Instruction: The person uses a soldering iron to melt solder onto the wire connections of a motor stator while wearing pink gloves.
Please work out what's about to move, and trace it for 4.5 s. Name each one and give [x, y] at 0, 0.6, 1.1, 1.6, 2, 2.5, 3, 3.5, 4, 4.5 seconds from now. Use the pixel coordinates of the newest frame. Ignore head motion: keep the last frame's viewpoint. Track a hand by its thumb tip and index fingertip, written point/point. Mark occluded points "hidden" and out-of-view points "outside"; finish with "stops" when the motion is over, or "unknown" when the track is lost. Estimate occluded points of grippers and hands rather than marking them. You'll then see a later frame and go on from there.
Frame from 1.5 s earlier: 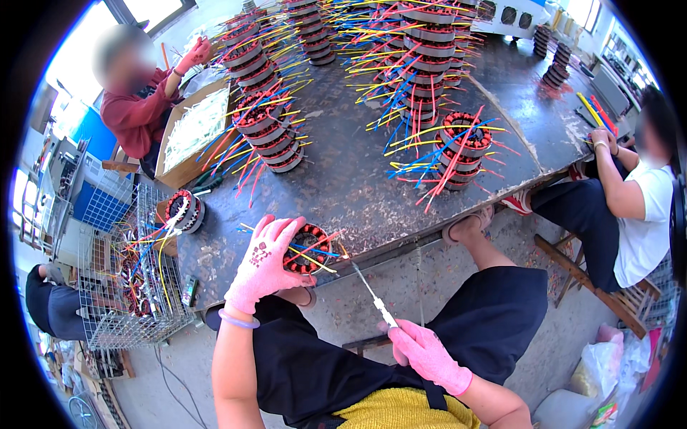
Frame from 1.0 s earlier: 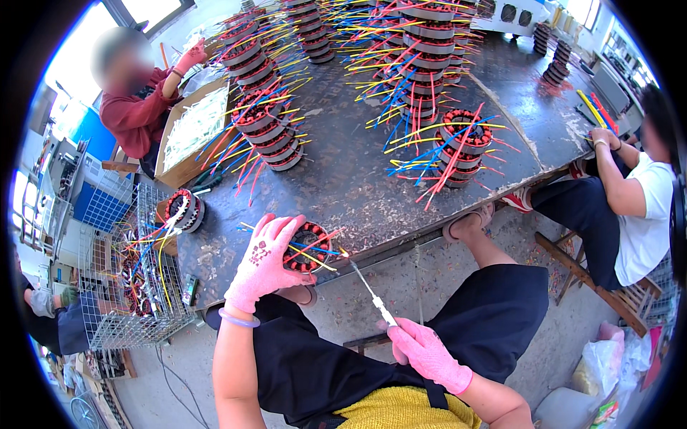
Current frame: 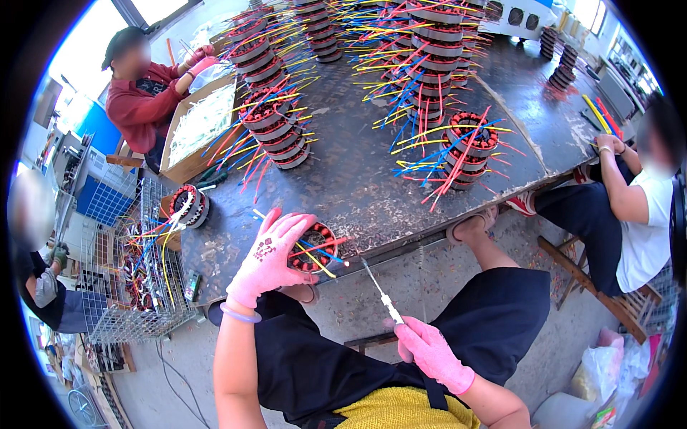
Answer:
left hand: [312, 279]/[314, 217] [307, 280]/[317, 225] [302, 280]/[313, 222] [299, 278]/[315, 222] stops

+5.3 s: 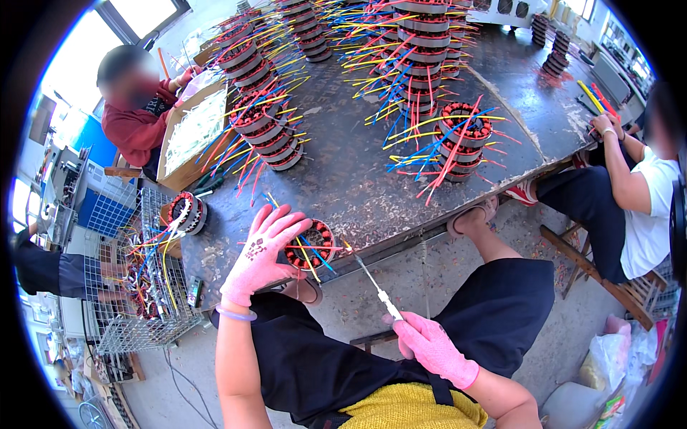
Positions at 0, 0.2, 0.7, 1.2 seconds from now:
white-handled soldering torch: [384, 297] [383, 297] [388, 297] [430, 296]
left hand: [295, 278]/[309, 221] [299, 279]/[311, 221] [301, 278]/[308, 225] [317, 272]/[308, 211]
right hand: [398, 324]/[385, 323] [396, 324]/[383, 322] [400, 324]/[386, 322] [439, 330]/[423, 325]

